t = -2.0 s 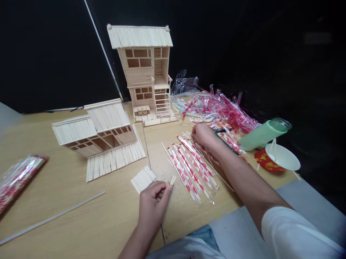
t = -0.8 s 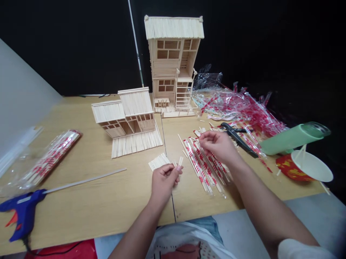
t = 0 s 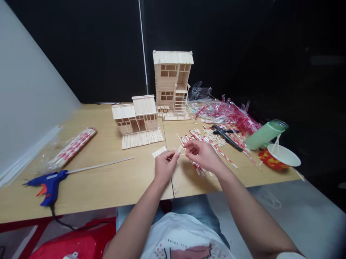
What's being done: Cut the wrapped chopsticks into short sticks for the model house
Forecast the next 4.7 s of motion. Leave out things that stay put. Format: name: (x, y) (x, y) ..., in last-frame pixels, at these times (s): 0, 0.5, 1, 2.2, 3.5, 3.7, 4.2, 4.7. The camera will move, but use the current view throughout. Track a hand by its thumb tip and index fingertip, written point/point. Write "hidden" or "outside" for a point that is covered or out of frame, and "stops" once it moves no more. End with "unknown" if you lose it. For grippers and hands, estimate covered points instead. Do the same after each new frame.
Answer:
bunch of short wooden sticks: (178, 150) (179, 152) (172, 150) (161, 172) (164, 171) (168, 171) (171, 168) (165, 170)
short wooden stick: (184, 148) (182, 149) (183, 149) (168, 169) (165, 175) (170, 173) (173, 172) (175, 172)
left hand: (180, 153)/(180, 161) (181, 154)/(182, 159) (173, 154)/(174, 158) (158, 173)/(157, 174) (162, 171)/(166, 171) (165, 171)/(166, 167) (167, 170)/(169, 166) (163, 170)/(163, 172)
right hand: (186, 154)/(184, 149) (181, 154)/(182, 147) (182, 155)/(185, 148) (170, 173)/(166, 164) (168, 176)/(168, 176) (173, 173)/(173, 172) (176, 172)/(176, 173) (178, 171)/(178, 172)

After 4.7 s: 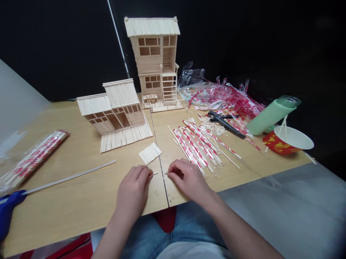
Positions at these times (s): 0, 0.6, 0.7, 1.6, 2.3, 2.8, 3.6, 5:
bunch of short wooden sticks: (154, 174) (141, 174) stops
short wooden stick: (166, 174) (171, 172) (173, 173) stops
left hand: (151, 174)/(152, 175) (168, 173)/(171, 173) (170, 173)/(173, 175) (172, 177)/(176, 178) (174, 176)/(176, 174) (173, 176)/(176, 174) (172, 175)/(174, 176) (172, 175)/(173, 176)
right hand: (170, 173)/(170, 175) (169, 175)/(171, 172) (171, 176)/(172, 173) (180, 140)/(176, 143) (175, 175)/(170, 167) (176, 175)/(172, 168) (189, 160)/(187, 157) (215, 129)/(212, 130)

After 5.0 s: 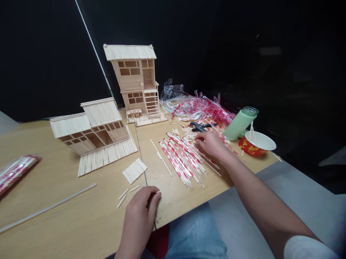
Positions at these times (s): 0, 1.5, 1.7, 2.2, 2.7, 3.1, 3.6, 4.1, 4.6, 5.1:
right hand: (197, 139)/(194, 141) (162, 193)/(160, 196) (161, 194)/(160, 195) (166, 186)/(163, 187) (191, 136)/(190, 137) (191, 136)/(190, 138) (166, 187)/(165, 191) (162, 192)/(161, 193) (161, 195)/(162, 195) (159, 194)/(161, 195)

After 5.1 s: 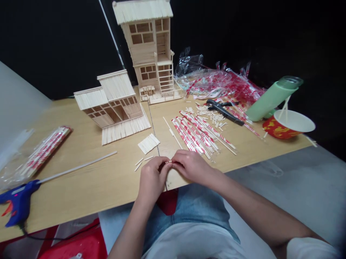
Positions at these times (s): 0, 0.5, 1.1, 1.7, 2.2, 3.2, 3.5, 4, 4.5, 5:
black cutting pliers: (224, 112) (224, 112) (224, 112) (224, 112) (224, 112) (224, 112) (224, 112) (224, 112) (220, 101) (218, 91)
short wooden stick: (169, 162) (151, 165) stops
short wooden stick: (171, 161) (152, 167) (154, 164) (154, 163) (166, 166) (169, 168) (169, 167) (173, 166) stops
left hand: (170, 163)/(170, 164) (155, 166)/(153, 168) (150, 164)/(150, 163) (149, 165)/(147, 159) (166, 167)/(164, 163) (171, 171)/(171, 163) (171, 171)/(170, 163) (174, 169)/(174, 167) stops
right hand: (170, 164)/(171, 165) (208, 130)/(205, 130) (219, 112)/(216, 113) (222, 105)/(221, 104) (216, 116)/(215, 118) (175, 170)/(173, 171) (173, 169)/(171, 171) (213, 126)/(211, 128) (225, 108)/(225, 108) (221, 99)/(223, 99)

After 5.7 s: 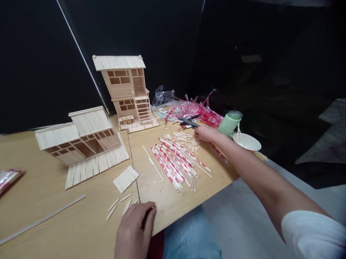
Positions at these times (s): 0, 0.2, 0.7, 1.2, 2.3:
short wooden stick: hidden (194, 131) (155, 206) stops
right hand: (194, 136)/(196, 135) (196, 135)/(194, 133) (156, 209)/(154, 212) stops

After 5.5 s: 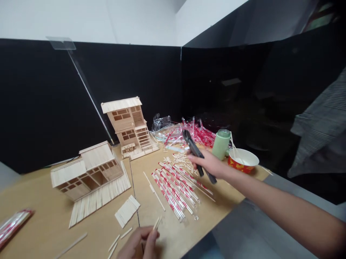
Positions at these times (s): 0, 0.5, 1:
black cutting pliers: (197, 153) (187, 211) (188, 200)
short wooden stick: hidden (160, 197) (167, 185)
short wooden stick: hidden (163, 194) (169, 184)
right hand: (187, 157)/(188, 156) (175, 222)/(180, 224) (178, 207)/(190, 218)

